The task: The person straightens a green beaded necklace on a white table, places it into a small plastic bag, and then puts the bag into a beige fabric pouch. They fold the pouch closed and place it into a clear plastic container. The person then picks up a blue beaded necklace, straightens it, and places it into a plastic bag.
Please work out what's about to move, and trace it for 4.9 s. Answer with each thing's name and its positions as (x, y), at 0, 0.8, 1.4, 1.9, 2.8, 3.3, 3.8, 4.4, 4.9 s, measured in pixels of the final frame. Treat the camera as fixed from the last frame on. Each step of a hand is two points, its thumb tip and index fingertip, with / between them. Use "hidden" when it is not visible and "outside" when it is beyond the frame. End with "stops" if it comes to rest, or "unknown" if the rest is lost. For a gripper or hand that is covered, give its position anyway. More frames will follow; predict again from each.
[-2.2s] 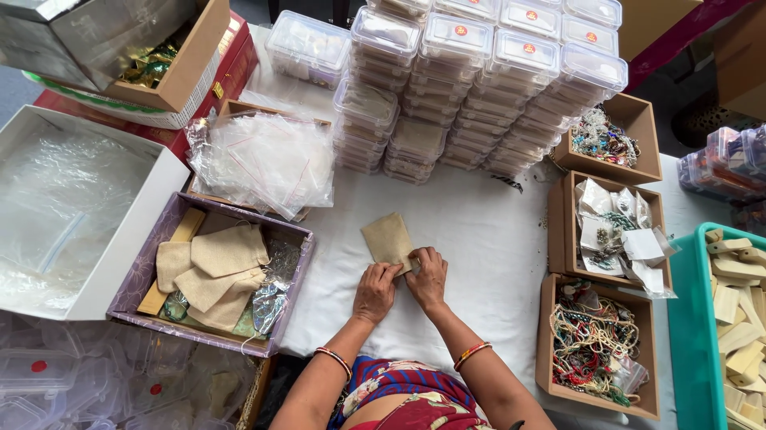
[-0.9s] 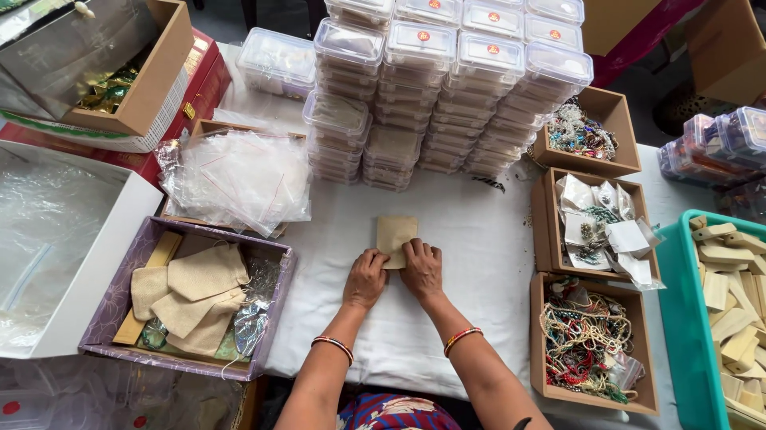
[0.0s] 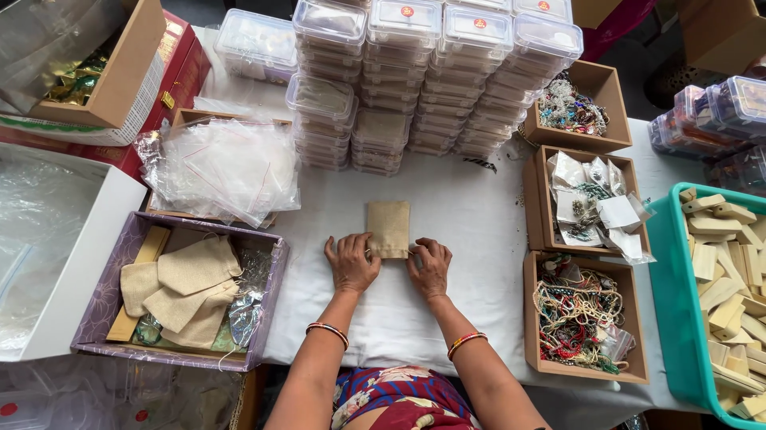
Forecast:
left hand: (370, 253)/(367, 237) (368, 251)/(368, 250) (367, 248)/(368, 241) (385, 249)/(399, 227) (388, 249)/(390, 222) (390, 252)/(389, 248) (387, 252)/(393, 233) (393, 252)/(395, 245) (395, 253)/(392, 249)
right hand: (409, 257)/(412, 250) (418, 248)/(416, 242) (395, 265)/(390, 253) (393, 268)/(393, 253) (396, 264)/(401, 250) (396, 263)/(395, 255) (398, 256)/(398, 243) (408, 251)/(406, 241) (402, 252)/(404, 249)

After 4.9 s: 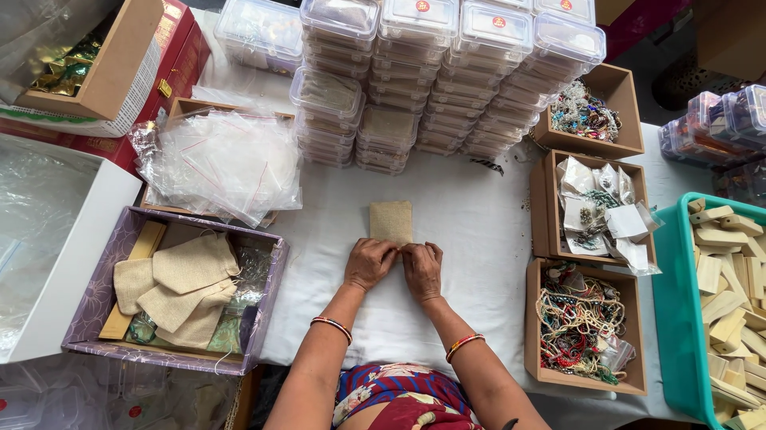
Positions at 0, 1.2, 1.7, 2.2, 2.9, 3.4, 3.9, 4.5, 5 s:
beige fabric pouch: (391, 223) (394, 224) (394, 230) (397, 245) (407, 246) (400, 242) (401, 244) (408, 250) (405, 254)
left hand: (396, 251)/(394, 247) (384, 251)/(385, 244) (384, 263)/(384, 252) (394, 267)/(389, 261) (396, 233)/(390, 238) (395, 230)/(383, 233) (393, 234)/(384, 230) (405, 236)/(404, 225) (406, 250)/(400, 240)
right hand: (403, 251)/(405, 248) (404, 257)/(402, 247) (405, 260)/(402, 252) (406, 266)/(406, 259) (408, 237)/(406, 234) (406, 237)/(411, 232) (404, 233)/(411, 232) (408, 237)/(414, 237) (411, 239)/(412, 226)

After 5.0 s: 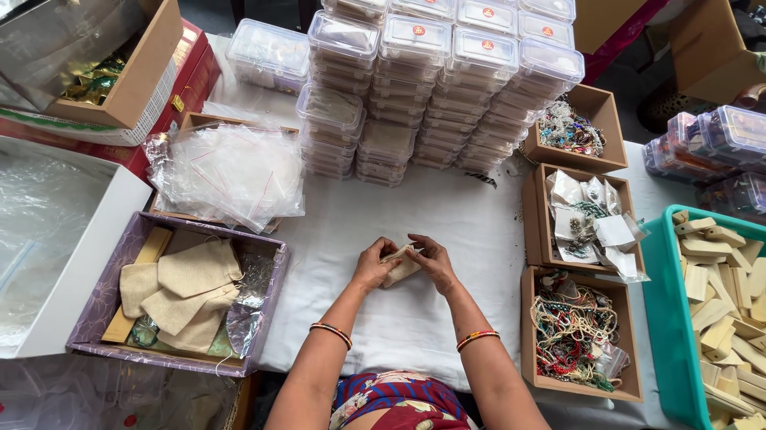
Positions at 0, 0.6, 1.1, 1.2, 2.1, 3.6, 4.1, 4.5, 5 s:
beige fabric pouch: (401, 265) (387, 261) (385, 269) (384, 262) (383, 262) (423, 266) (423, 266) (421, 265) (431, 266)
left hand: (401, 261)/(396, 251) (390, 259)/(394, 251) (387, 252)/(392, 251) (383, 245)/(388, 247) (387, 256)/(381, 246) unknown
right hand: (406, 250)/(407, 238) (391, 267)/(395, 247) (382, 274)/(390, 245) (391, 268)/(388, 243) (388, 251)/(399, 229) (432, 262)/(428, 257) (432, 262)/(429, 259) (431, 261)/(427, 258) (442, 263)/(438, 256)

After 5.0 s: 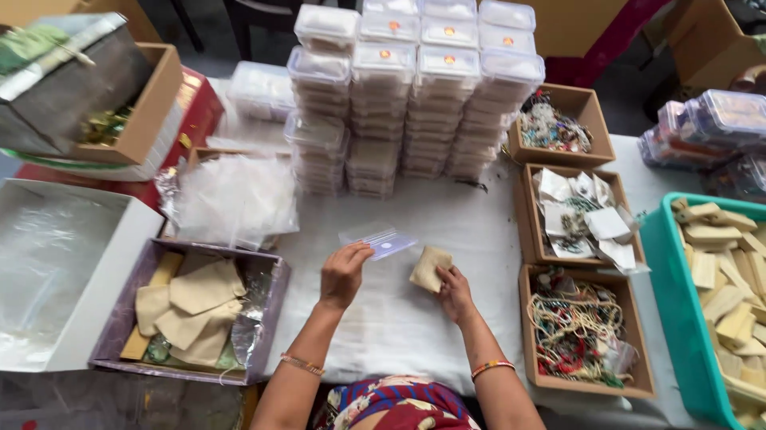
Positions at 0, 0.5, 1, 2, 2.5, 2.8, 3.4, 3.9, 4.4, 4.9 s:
beige fabric pouch: (430, 269) (448, 265) (451, 264) (377, 272) (383, 272) (384, 274) (383, 273) (389, 278) (385, 280) (382, 279)
clear plastic container with red sticker: (378, 242) (372, 274) (379, 271) (377, 259) (379, 260) (380, 262) (381, 262) (389, 276) (385, 278) (382, 277)
left hand: (357, 255)/(366, 251) (400, 292)/(398, 267) (370, 277)/(368, 269) (386, 288)/(365, 257) (383, 283)/(372, 271) (374, 281)/(376, 265) (383, 281)/(369, 257) (395, 299)/(371, 257) (395, 299)/(385, 260) (391, 297)/(372, 255)
right hand: (439, 265)/(436, 259) (453, 264)/(451, 258) (458, 264)/(459, 261) (385, 269)/(379, 262) (393, 265)/(392, 256) (391, 275)/(393, 264) (392, 274)/(400, 242) (413, 260)/(408, 259) (395, 294)/(392, 265) (397, 290)/(393, 264)

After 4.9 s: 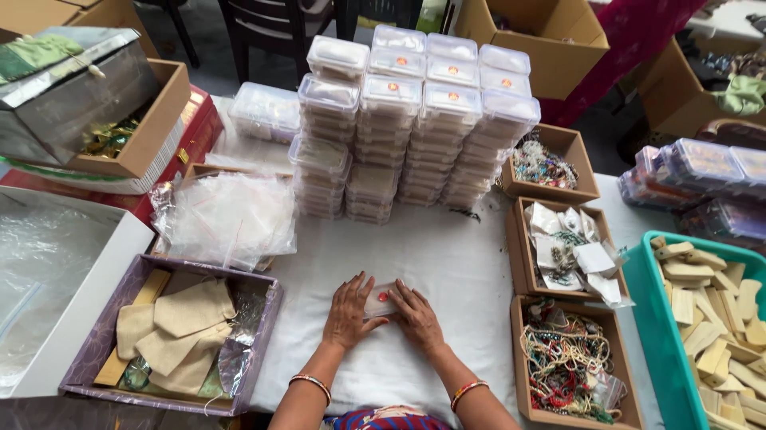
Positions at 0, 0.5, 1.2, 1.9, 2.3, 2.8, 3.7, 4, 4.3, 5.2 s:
beige fabric pouch: (382, 302) (388, 193) (380, 173) stops
clear plastic container with red sticker: (382, 301) (388, 192) (380, 172) stops
blue beaded necklace: hidden hidden hidden hidden hidden hidden (561, 168) (555, 171) (585, 163) (594, 315)
left hand: (388, 321)/(372, 278) (379, 306)/(363, 278) (376, 303)/(365, 280) (370, 308)/(364, 293) (369, 310)/(363, 296) (364, 320)/(360, 305) (368, 314)/(362, 301) (365, 317)/(360, 303) (366, 317)/(360, 302) (367, 301)/(361, 287)
right hand: (394, 315)/(392, 289) (398, 212)/(407, 190) (380, 275)/(393, 242) (527, 238)/(526, 233) (551, 185)/(549, 180) (522, 191)/(526, 172) (561, 169)/(571, 158) (536, 192)/(554, 175) (579, 166)/(588, 157) (581, 312)/(597, 298)

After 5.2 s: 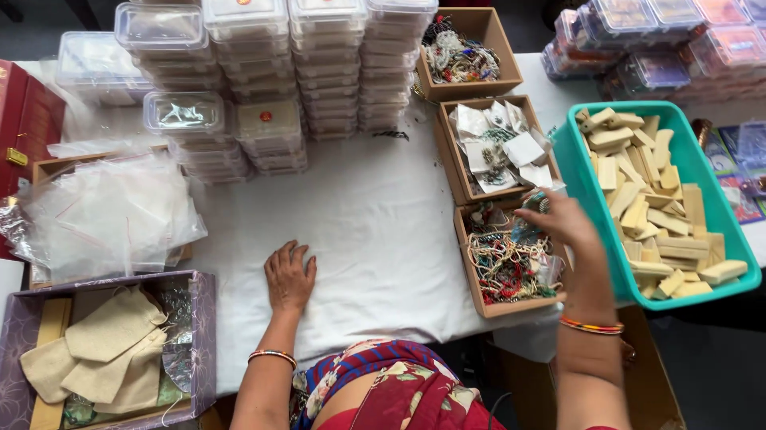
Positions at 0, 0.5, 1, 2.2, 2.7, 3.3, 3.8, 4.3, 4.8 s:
blue beaded necklace: (531, 213) (501, 238) (501, 238) (463, 206) (359, 219) (376, 220) (355, 234) (364, 245) (359, 242)
left hand: (313, 259)/(304, 248) (313, 258)/(304, 246) (313, 259)/(303, 247) (311, 258)/(300, 245) (322, 248)/(312, 227) (337, 223)/(348, 206) (328, 235)/(326, 223) (325, 252)/(322, 239) (322, 253)/(311, 238)
right hand: (519, 214)/(532, 196) (544, 224)/(549, 217) (539, 232)/(544, 225) (475, 186)/(483, 173) (387, 231)/(395, 220) (400, 241)/(401, 220) (392, 238)/(390, 235) (407, 221)/(407, 229) (409, 227)/(408, 225)

